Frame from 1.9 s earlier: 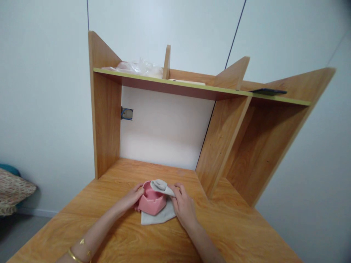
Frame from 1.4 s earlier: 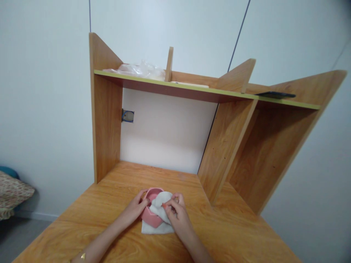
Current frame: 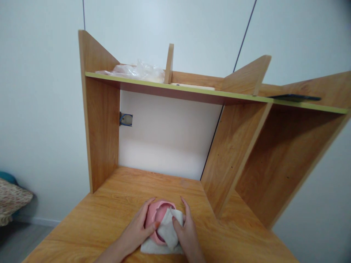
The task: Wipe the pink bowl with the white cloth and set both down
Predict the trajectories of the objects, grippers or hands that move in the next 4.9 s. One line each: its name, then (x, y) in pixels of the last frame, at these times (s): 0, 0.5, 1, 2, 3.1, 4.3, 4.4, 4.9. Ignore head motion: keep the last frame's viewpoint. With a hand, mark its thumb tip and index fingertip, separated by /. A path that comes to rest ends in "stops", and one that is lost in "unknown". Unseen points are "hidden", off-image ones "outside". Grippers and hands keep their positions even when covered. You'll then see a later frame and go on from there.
pink bowl: (160, 220) (160, 218) (160, 215) (163, 221) (162, 222) (164, 227) (164, 227) (165, 222)
white cloth: (168, 232) (168, 230) (170, 229) (174, 228) (175, 231) (175, 239) (176, 238) (174, 234)
left hand: (158, 223)/(156, 200) (158, 226)/(154, 198) (161, 229)/(152, 199) (161, 235)/(155, 201) (164, 239)/(159, 206) (164, 242)/(155, 203) (165, 243)/(155, 202) (169, 251)/(163, 218)

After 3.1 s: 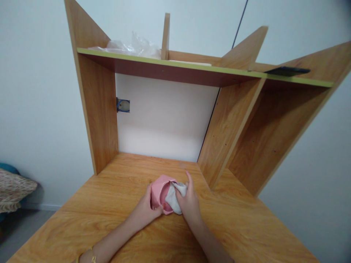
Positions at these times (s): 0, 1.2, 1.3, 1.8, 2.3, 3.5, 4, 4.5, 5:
pink bowl: (163, 194) (165, 197) (165, 197) (166, 193) (163, 193) (162, 194) (149, 180) (155, 183) (154, 182)
white cloth: (174, 198) (175, 204) (176, 204) (174, 201) (174, 200) (175, 202) (166, 208) stops
left hand: (166, 205)/(160, 181) (165, 207)/(156, 179) (166, 208)/(156, 179) (170, 213)/(164, 190) (167, 206)/(160, 190) (164, 202)/(159, 188) (146, 182)/(145, 188) (150, 184)/(150, 192) (150, 184)/(151, 188)
right hand: (178, 189)/(187, 172) (177, 191)/(187, 175) (178, 191)/(186, 176) (177, 193)/(183, 177) (177, 189)/(185, 175) (176, 188)/(186, 175) (173, 190)/(170, 182) stops

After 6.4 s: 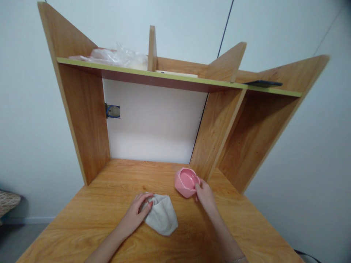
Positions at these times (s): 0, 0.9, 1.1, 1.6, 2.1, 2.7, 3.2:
white cloth: (161, 214) (162, 214) (163, 213) (162, 205) (162, 206) (165, 210) (196, 215)
left hand: (152, 203)/(155, 197) (154, 211)/(155, 207) (155, 206)/(154, 206) (155, 194)/(151, 198) (150, 206)/(158, 195) (153, 209)/(155, 197) (151, 208)/(151, 195)

